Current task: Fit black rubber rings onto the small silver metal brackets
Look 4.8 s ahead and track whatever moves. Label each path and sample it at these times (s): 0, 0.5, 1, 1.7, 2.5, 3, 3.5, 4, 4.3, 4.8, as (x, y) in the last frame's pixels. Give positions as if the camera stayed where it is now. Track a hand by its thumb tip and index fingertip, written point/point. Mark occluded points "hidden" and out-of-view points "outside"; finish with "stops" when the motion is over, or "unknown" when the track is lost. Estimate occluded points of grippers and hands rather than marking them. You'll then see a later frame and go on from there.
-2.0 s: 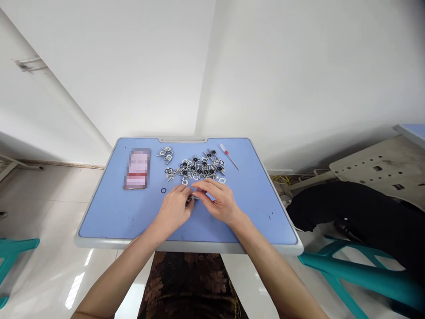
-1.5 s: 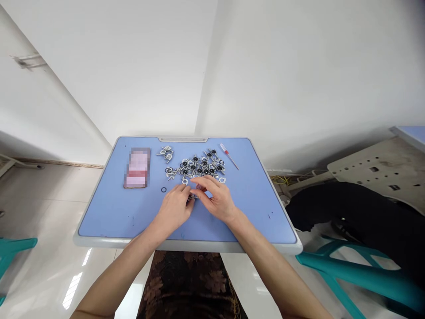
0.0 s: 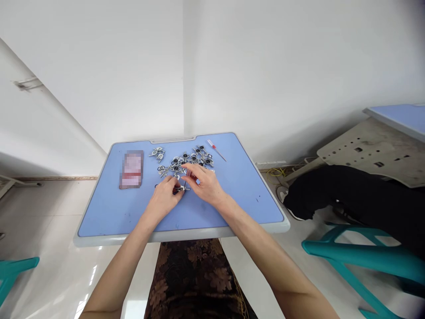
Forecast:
small screwdriver with red and clear handle: (186, 176) (184, 175) (184, 178) (185, 179) (184, 177) (183, 174) (189, 175) (189, 187) (189, 187) (189, 183)
right hand: (185, 176)/(180, 167) (184, 178)/(177, 167) (181, 179)/(175, 171) (184, 176)/(175, 168) (184, 176)/(176, 168) (181, 173)/(175, 166) (191, 168)/(185, 162) (187, 191)/(186, 191) (185, 191)/(186, 192) (188, 185)/(184, 187)

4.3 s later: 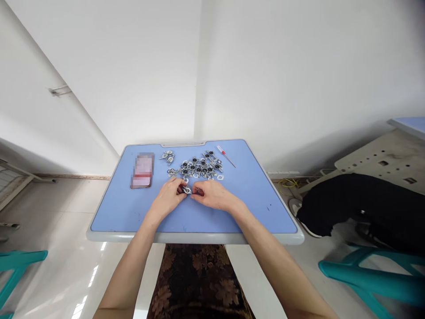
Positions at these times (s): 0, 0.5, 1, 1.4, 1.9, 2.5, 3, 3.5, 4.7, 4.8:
silver metal cover plate: (187, 190) (188, 188) (187, 188) (188, 188) (187, 186) (185, 185) (187, 183) (188, 182) (189, 178) (189, 178)
small screwdriver with red and clear handle: (198, 191) (198, 187) (197, 187) (199, 182) (196, 188) (195, 187) hidden hidden hidden hidden
left hand: (183, 193)/(188, 189) (182, 192)/(186, 189) (181, 191)/(186, 189) (181, 190)/(186, 189) (182, 188)/(186, 190) (180, 186)/(184, 187) (183, 188)/(188, 185) (186, 187)/(187, 184) (186, 183)/(187, 176) (187, 182)/(187, 176)
right hand: (193, 195)/(194, 196) (196, 189)/(193, 191) (195, 188)/(190, 190) (197, 183)/(194, 184) (191, 189)/(188, 186) (190, 188)/(187, 189) (191, 184)/(190, 186) (191, 183)/(188, 186) (192, 180)/(190, 177) (191, 180)/(190, 176)

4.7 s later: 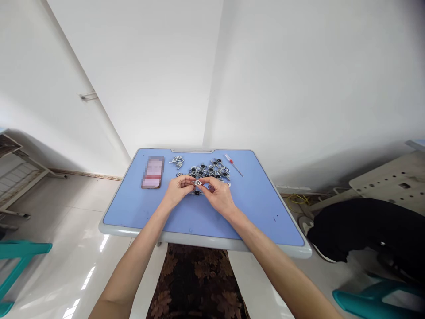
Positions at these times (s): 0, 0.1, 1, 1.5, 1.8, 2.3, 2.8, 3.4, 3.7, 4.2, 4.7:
silver metal cover plate: (197, 183) (197, 182) (198, 184) (193, 185) (194, 185) (202, 187) (200, 186) (201, 187) (199, 186) (198, 188) (198, 192)
left hand: (194, 187)/(195, 181) (195, 186)/(195, 181) (199, 188)/(199, 182) (191, 185)/(193, 185) (189, 187)/(195, 188) (198, 189)/(207, 185) (197, 190)/(205, 187) (196, 186)/(202, 186) (194, 185)/(199, 188) (198, 192)/(206, 184) (199, 197)/(207, 193)
right hand: (200, 185)/(198, 182) (200, 184)/(198, 181) (206, 185)/(200, 185) (202, 184)/(207, 183) (201, 187)/(207, 184) (200, 191)/(205, 190) (201, 191)/(201, 188) (203, 186)/(203, 187) (201, 189)/(199, 184) (199, 192)/(199, 188) (200, 194)/(201, 193)

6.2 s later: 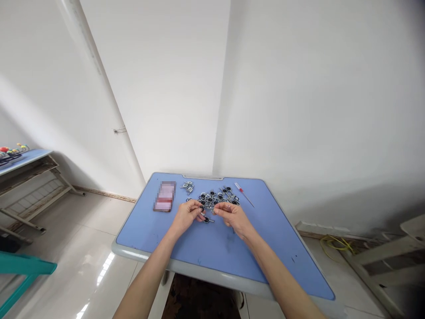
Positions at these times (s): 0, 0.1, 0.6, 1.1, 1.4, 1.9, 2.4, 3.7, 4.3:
left hand: (203, 208)/(202, 207) (200, 207)/(201, 208) (193, 205)/(196, 207) (196, 211)/(203, 210) (206, 215)/(209, 215) (200, 212)/(204, 214) (203, 216)/(206, 220) (203, 220)/(208, 219) (201, 217)/(205, 217)
right hand: (213, 208)/(215, 209) (213, 209)/(215, 209) (214, 209)/(216, 209) (212, 212)/(214, 212) (209, 214)/(211, 214) (214, 213)/(212, 213) (215, 221)/(210, 224) stops

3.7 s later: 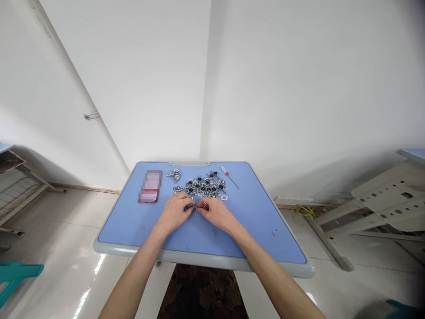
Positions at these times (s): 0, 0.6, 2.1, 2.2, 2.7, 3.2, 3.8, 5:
black rubber ring: hidden hidden (181, 204) (183, 201) (194, 201) (198, 198) (197, 193) (195, 193)
left hand: (191, 207)/(197, 205) (189, 204)/(193, 204) (180, 201)/(182, 203) (181, 200)/(183, 201) (195, 200)/(192, 198) (196, 199)/(197, 199) (195, 194)/(194, 198) (195, 189)/(194, 199)
right hand: (201, 209)/(199, 210) (201, 209)/(200, 211) (203, 208)/(202, 210) (203, 207)/(201, 210) (196, 205)/(195, 208) (199, 199)/(201, 203) (197, 194)/(200, 198) (200, 192)/(201, 196)

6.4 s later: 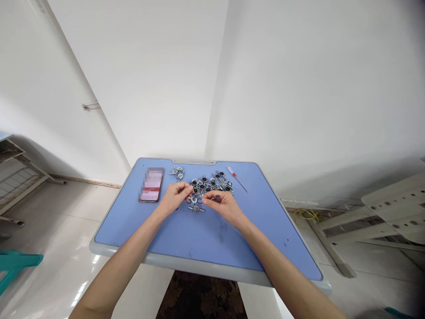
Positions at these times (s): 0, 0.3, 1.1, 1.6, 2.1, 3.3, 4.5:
silver metal bracket: (197, 208) (197, 208) (197, 208) (197, 208) (197, 208) (197, 214) (198, 218)
black rubber ring: (193, 190) (196, 194) (197, 199) (195, 198) (195, 201) (197, 213) (198, 217)
left hand: (195, 187)/(192, 194) (197, 193)/(193, 199) (196, 200)/(195, 204) (195, 200)/(194, 202) (195, 202)/(195, 204) (195, 216)/(197, 212) (195, 217)/(198, 216)
right hand: (202, 200)/(203, 203) (201, 201)/(202, 205) (201, 206)/(202, 210) (200, 214)/(199, 218) (202, 206)/(201, 211) (208, 214)/(205, 217) (202, 213)/(205, 218)

